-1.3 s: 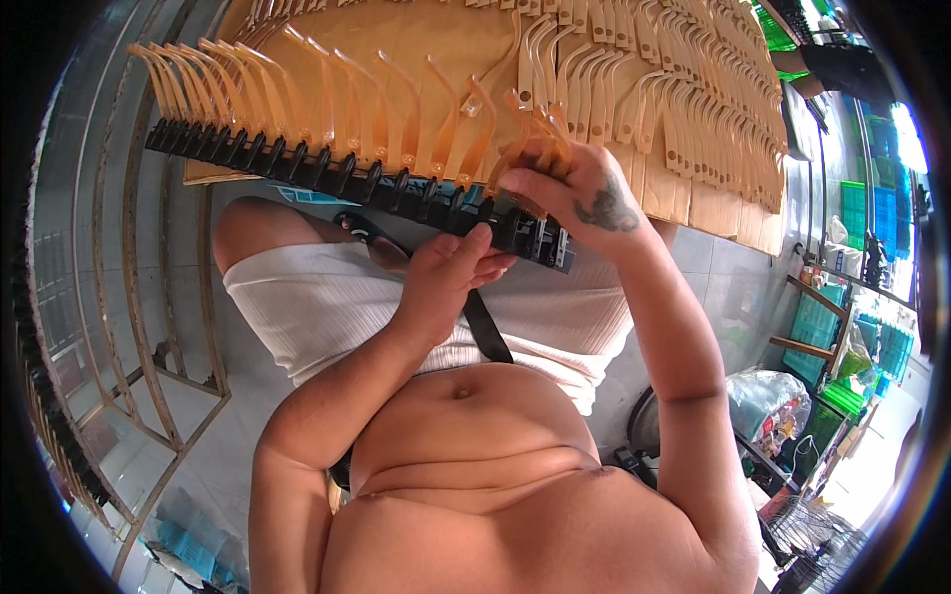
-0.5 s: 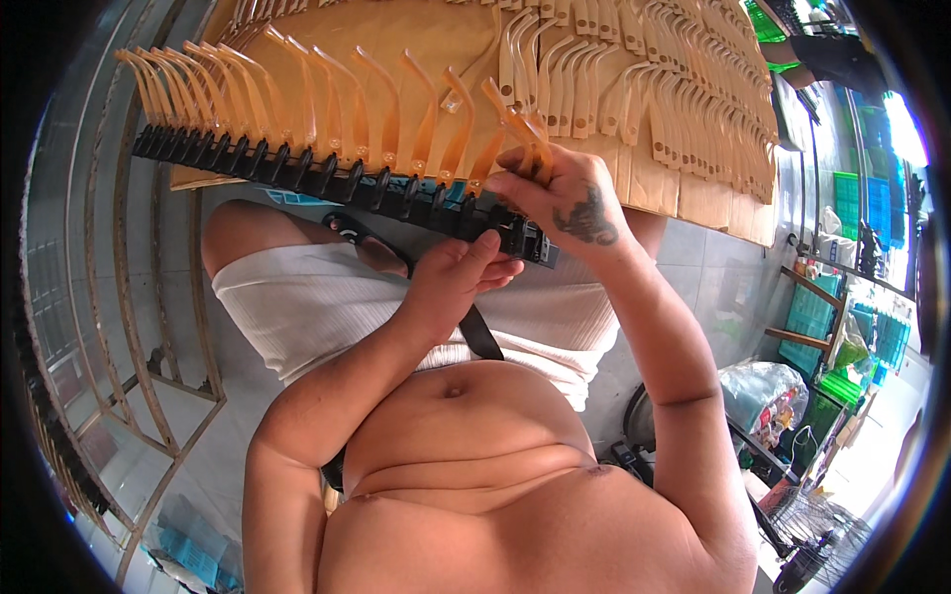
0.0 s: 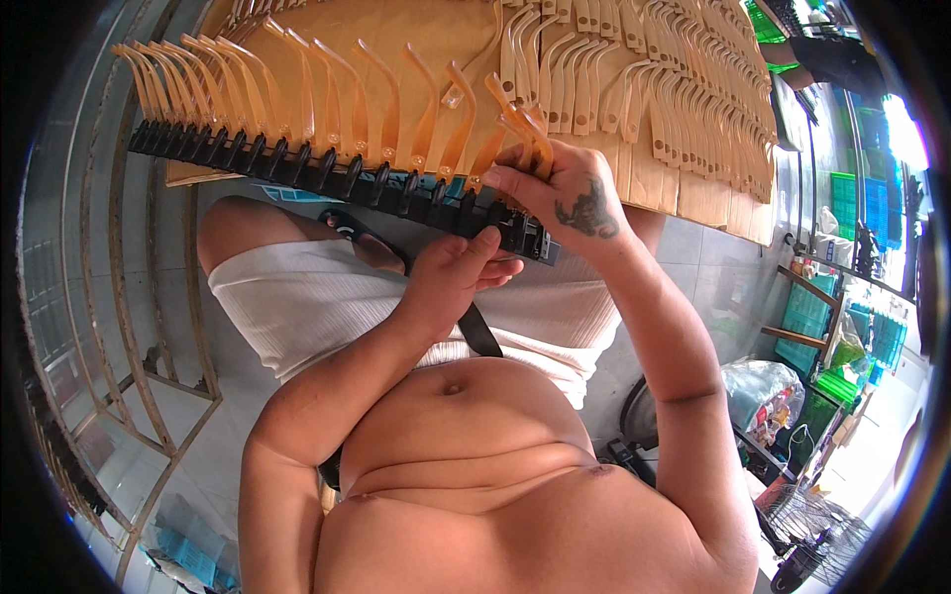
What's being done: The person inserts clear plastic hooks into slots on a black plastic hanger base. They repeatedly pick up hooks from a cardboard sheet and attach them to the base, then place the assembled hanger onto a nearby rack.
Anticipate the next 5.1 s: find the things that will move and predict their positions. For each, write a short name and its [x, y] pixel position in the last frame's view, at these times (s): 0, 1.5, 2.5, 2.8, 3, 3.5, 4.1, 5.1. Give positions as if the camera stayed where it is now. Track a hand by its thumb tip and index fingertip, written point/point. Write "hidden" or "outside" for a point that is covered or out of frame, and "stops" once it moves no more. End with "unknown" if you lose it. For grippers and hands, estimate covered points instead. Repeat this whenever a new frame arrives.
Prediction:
black plastic clip rail: [354, 186] [355, 187] [359, 191] [360, 189] [361, 188] [359, 189] [360, 188] [327, 181]
translucent amber plastic hook: [492, 147] [521, 157] [517, 156] [515, 156] [516, 155] [517, 155] [516, 155] [519, 172]
translucent amber plastic hook: [526, 148] [581, 171] [552, 169] [549, 169] [548, 169] [547, 169] [548, 172] [552, 181]
translucent amber plastic hook: [544, 151] [608, 164] [618, 175] [604, 192] [594, 190] [579, 182] [579, 184] [581, 192]
left hand: [489, 230]/[504, 256] [508, 241]/[523, 264] [517, 246]/[535, 264] [541, 255]/[554, 273] [540, 254]/[552, 271] [539, 254]/[553, 274] [542, 253]/[553, 274] [344, 220]/[367, 219]
right hand: [498, 175]/[511, 173] [554, 190]/[553, 184] [578, 185]/[569, 174] [562, 206]/[558, 196] [555, 207]/[553, 195] [550, 203]/[554, 195] [560, 212]/[554, 196] [635, 217]/[624, 219]

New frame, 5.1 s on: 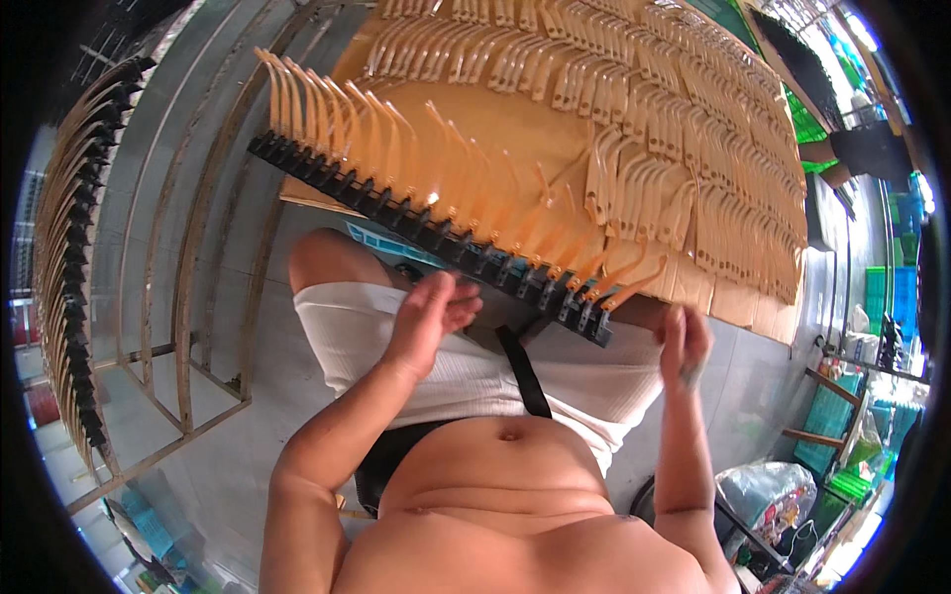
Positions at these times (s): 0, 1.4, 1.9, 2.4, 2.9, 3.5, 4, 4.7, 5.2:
black plastic clip rail: [431, 239] [498, 362] [505, 364] [521, 367] [530, 368] [520, 358] [513, 363] [280, 132] [151, 35]
translucent amber plastic hook: [588, 264] [656, 337] [657, 334] hidden hidden hidden [658, 331] [424, 77] outside
translucent amber plastic hook: [614, 275] [674, 342] [674, 338] hidden hidden hidden [676, 336] [473, 93] outside
translucent amber plastic hook: [635, 287] [686, 346] [685, 341] hidden hidden hidden [697, 349] [511, 97] outside
left hand: [442, 275]/[457, 279] [405, 322]/[409, 333] [401, 324]/[404, 333] [384, 321]/[390, 328] [368, 300]/[383, 298] [355, 307]/[354, 297] [383, 317]/[402, 302] [197, 73]/[249, 55] [184, 74]/[210, 63]
right hand: [675, 311]/[665, 313] [689, 413]/[667, 405] [692, 414]/[668, 413] [663, 403]/[650, 407] [662, 397]/[649, 401] [668, 400]/[659, 395] [689, 408]/[674, 408] [590, 327]/[572, 327] [285, 44]/[271, 54]

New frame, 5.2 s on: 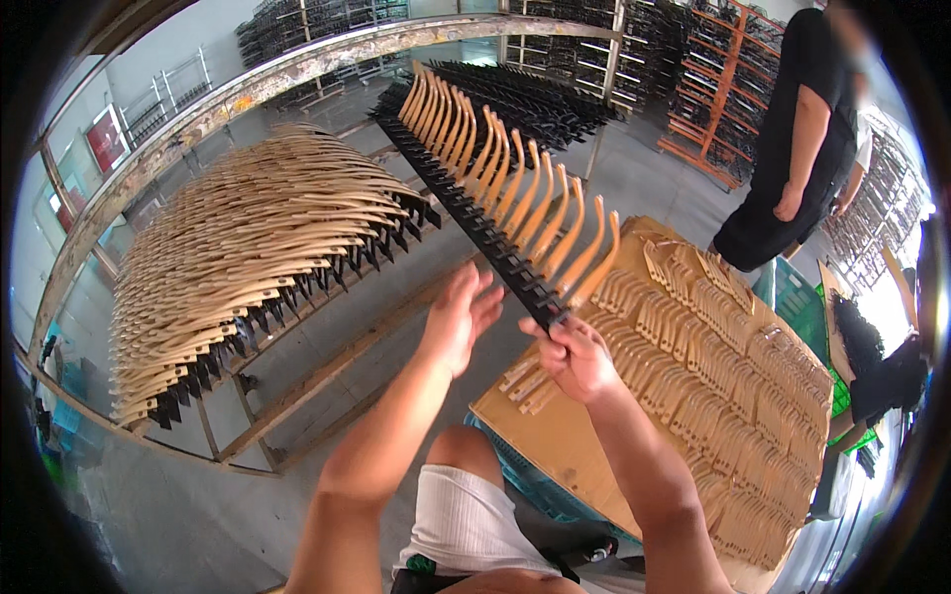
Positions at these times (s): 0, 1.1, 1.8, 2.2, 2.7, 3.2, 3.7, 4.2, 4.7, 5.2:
black plastic clip rail: [464, 211] [384, 172] [390, 176] [393, 176] [393, 176] hidden hidden hidden hidden hidden
black plastic clip rail: hidden [430, 144] [430, 144] [432, 146] [451, 157] [612, 318] [664, 562] [624, 549] [623, 541] [616, 534]
translucent amber plastic hook: [664, 476] [664, 476] [664, 476] [664, 476] [664, 476] [664, 476] [664, 476] [664, 476] [655, 466] [631, 449]
left hand: [468, 272]/[478, 267] [444, 441]/[453, 444] [444, 438]/[454, 443] [441, 438]/[452, 443] [440, 437]/[448, 443] [529, 336]/[548, 341] [575, 464]/[587, 483] [544, 477]/[544, 487] stops
right hand: [558, 328]/[544, 325] [452, 222]/[451, 222] [452, 231]/[442, 216] [496, 189]/[489, 191] [528, 207]/[520, 205] [721, 449]/[712, 435] outside outside/[718, 589] [640, 484]/[643, 484] [614, 472]/[619, 467]

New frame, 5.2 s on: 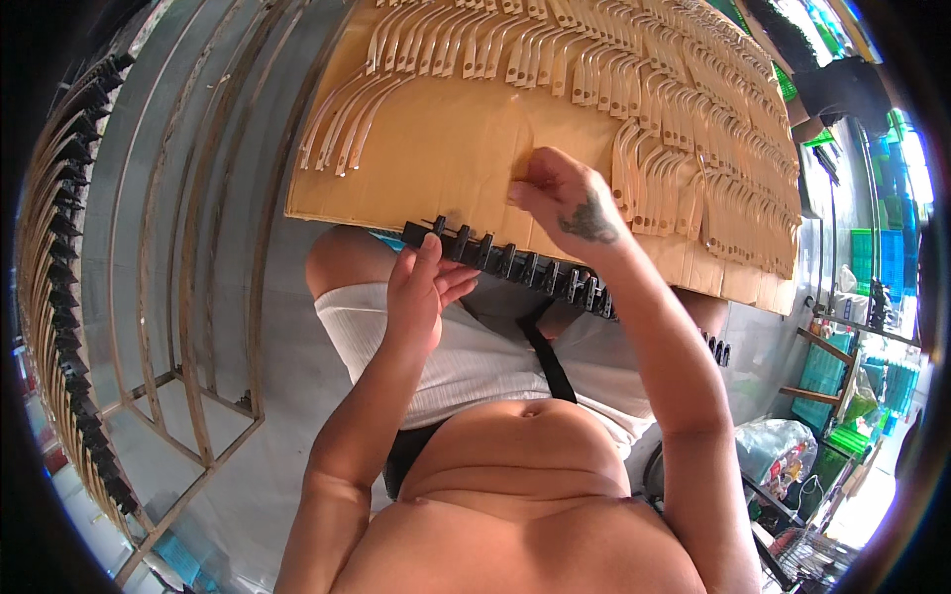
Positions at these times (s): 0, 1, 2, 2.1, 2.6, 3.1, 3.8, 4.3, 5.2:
black plastic clip rail: [572, 285] [554, 276] [543, 279] [541, 278] [514, 276] [517, 279] [539, 276] [532, 273] [543, 275]
translucent amber plastic hook: [526, 148] [469, 154] [467, 162] [467, 162] [431, 175] [434, 178] [427, 166] [426, 164] [420, 168]
translucent amber plastic hook: hidden hidden hidden hidden hidden hidden hidden [513, 119] [518, 166]
translucent amber plastic hook: [367, 119] [367, 119] [367, 119] [367, 119] [360, 136] [415, 129] [531, 129] [533, 121] [539, 132]
translucent amber plastic hook: [352, 123] [352, 123] [352, 123] [352, 123] [348, 139] [409, 129] [532, 125] [536, 118] [542, 127]
translucent amber plastic hook: [334, 120] [334, 120] [334, 120] [334, 120] [333, 133] [408, 127] [535, 122] [539, 115] [545, 123]
translucent amber plastic hook: [316, 120] [316, 120] [316, 120] [316, 120] [318, 130] [404, 125] [537, 118] [540, 112] [548, 119]
left hand: [430, 235]/[445, 248] [434, 238]/[448, 249] [434, 237]/[450, 247] [432, 235]/[450, 247] [406, 240]/[424, 251] [408, 243]/[424, 256] [427, 243]/[439, 256] [430, 239]/[449, 257] [427, 240]/[440, 252]
right hand: [521, 192]/[525, 181] [460, 194]/[467, 192] [457, 201]/[467, 194] [458, 204]/[465, 197] [350, 126]/[333, 105] [413, 177]/[402, 164] [549, 155]/[555, 136] [544, 139]/[551, 130] [505, 189]/[515, 183]

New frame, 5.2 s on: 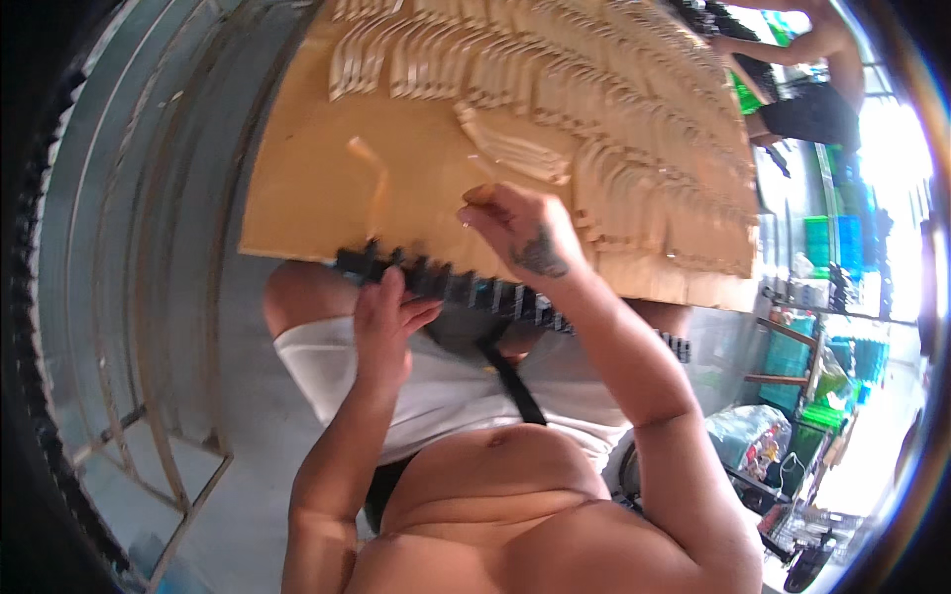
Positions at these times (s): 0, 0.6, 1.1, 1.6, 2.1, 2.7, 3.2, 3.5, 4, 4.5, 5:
black plastic clip rail: [513, 301] [500, 302] [507, 299] [494, 295] [493, 300] [473, 292] stops
translucent amber plastic hook: [379, 195] [390, 186] [385, 191] [368, 190] [371, 189] [343, 186] stops
translucent amber plastic hook: [481, 190] [420, 191] [414, 200] [398, 197] [399, 196] [372, 193] stops
translucent amber plastic hook: hidden [496, 159] [504, 159] [466, 223] [439, 205] [398, 206] [400, 205] stops
translucent amber plastic hook: [508, 157] [508, 157] [508, 157] [508, 157] [508, 157] [508, 157] [499, 152] [493, 142] [546, 144] [518, 195] [441, 200]
translucent amber plastic hook: [511, 151] [511, 151] [511, 151] [511, 151] [511, 151] [511, 151] [502, 147] [497, 140] [550, 144] [527, 189] [458, 201]
translucent amber plastic hook: [514, 147] [514, 147] [514, 147] [514, 147] [514, 147] [514, 147] [504, 144] [501, 140] [570, 148] [551, 199] [480, 196]
translucent amber plastic hook: [517, 143] [517, 143] [517, 143] [517, 143] [517, 143] [517, 143] [507, 141] [505, 142] [574, 171] [555, 210] [495, 196]
left hand: [389, 271]/[402, 281] [389, 273]/[409, 279] [402, 276]/[416, 287] [405, 276]/[419, 293] [403, 278]/[415, 295] [385, 274]/[400, 283] [401, 272]/[417, 289] [384, 279]/[411, 290] [394, 285]/[420, 293] [405, 277]/[422, 291] [409, 278]/[425, 292]
right hand: [469, 215]/[478, 207] [404, 226]/[413, 221] [518, 167]/[523, 151] [481, 207]/[476, 179] [419, 229]/[422, 223] [458, 205]/[460, 186] [526, 164]/[527, 137] [509, 174]/[511, 160] [530, 172]/[533, 160] [492, 210]/[486, 195] [432, 234]/[448, 230]

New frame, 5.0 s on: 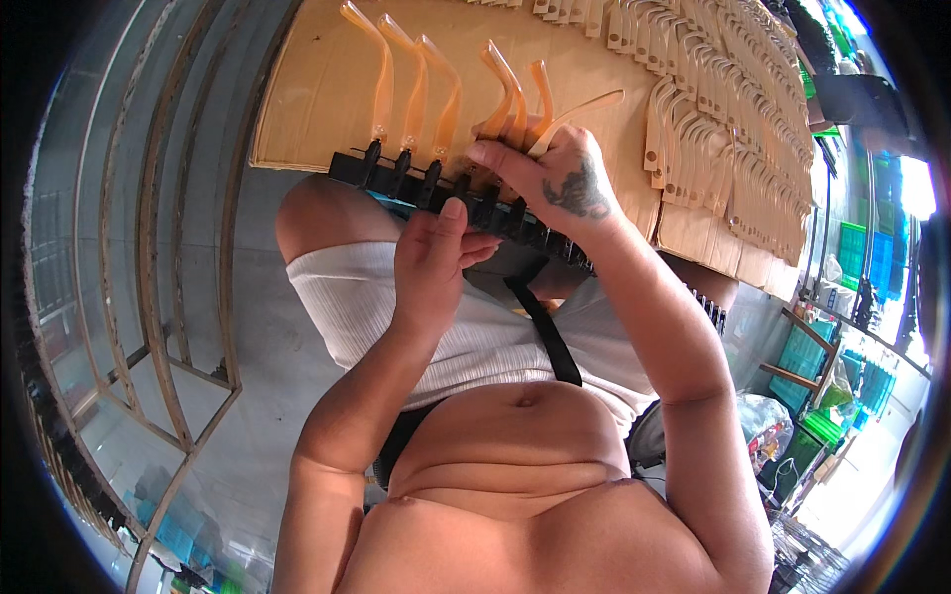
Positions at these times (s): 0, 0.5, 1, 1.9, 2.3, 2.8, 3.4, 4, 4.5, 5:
translucent amber plastic hook: [385, 88] [384, 88] [380, 89] [384, 87] [385, 88] [370, 87] [369, 87] [367, 87] [369, 86] [356, 85]
translucent amber plastic hook: [418, 98] [417, 99] [413, 99] [418, 97] [418, 99] [402, 97] [401, 98] [398, 97] [399, 95] [385, 96]
translucent amber plastic hook: [450, 110] [449, 111] [445, 110] [451, 108] [451, 109] [434, 110] [432, 110] [429, 109] [431, 108] [414, 108]
translucent amber plastic hook: [498, 114] [496, 116] [491, 121] [489, 125] [488, 127] [479, 119] [476, 120] [474, 119] [476, 119] [460, 117]
translucent amber plastic hook: [517, 119] [515, 122] [516, 121] [521, 139] [514, 138] [512, 129] [510, 128] [507, 128] [508, 128] [490, 127]
translucent amber plastic hook: [544, 116] [542, 113] [539, 116] [555, 124] [537, 112] [555, 149] [551, 154] [545, 161] [546, 155] [528, 148]
translucent amber plastic hook: [562, 119] [558, 116] [557, 123] [565, 127] [564, 124] [595, 143] [589, 140] [614, 162] [583, 164] [557, 155]
left hand: [449, 202]/[465, 220] [447, 205]/[465, 223] [447, 204]/[465, 220] [483, 214]/[493, 227] [481, 214]/[496, 232] [506, 222]/[514, 238] [503, 224]/[515, 240] [534, 235]/[543, 253] [529, 235]/[543, 251] [574, 250]/[581, 274]
right hand: [482, 153]/[499, 152] [474, 153]/[488, 161] [486, 165]/[488, 161] [500, 169]/[506, 167] [502, 175]/[521, 167] [529, 176]/[531, 162] [521, 182]/[524, 174] [573, 184]/[571, 169] [557, 193]/[553, 176] [621, 182]/[617, 159]

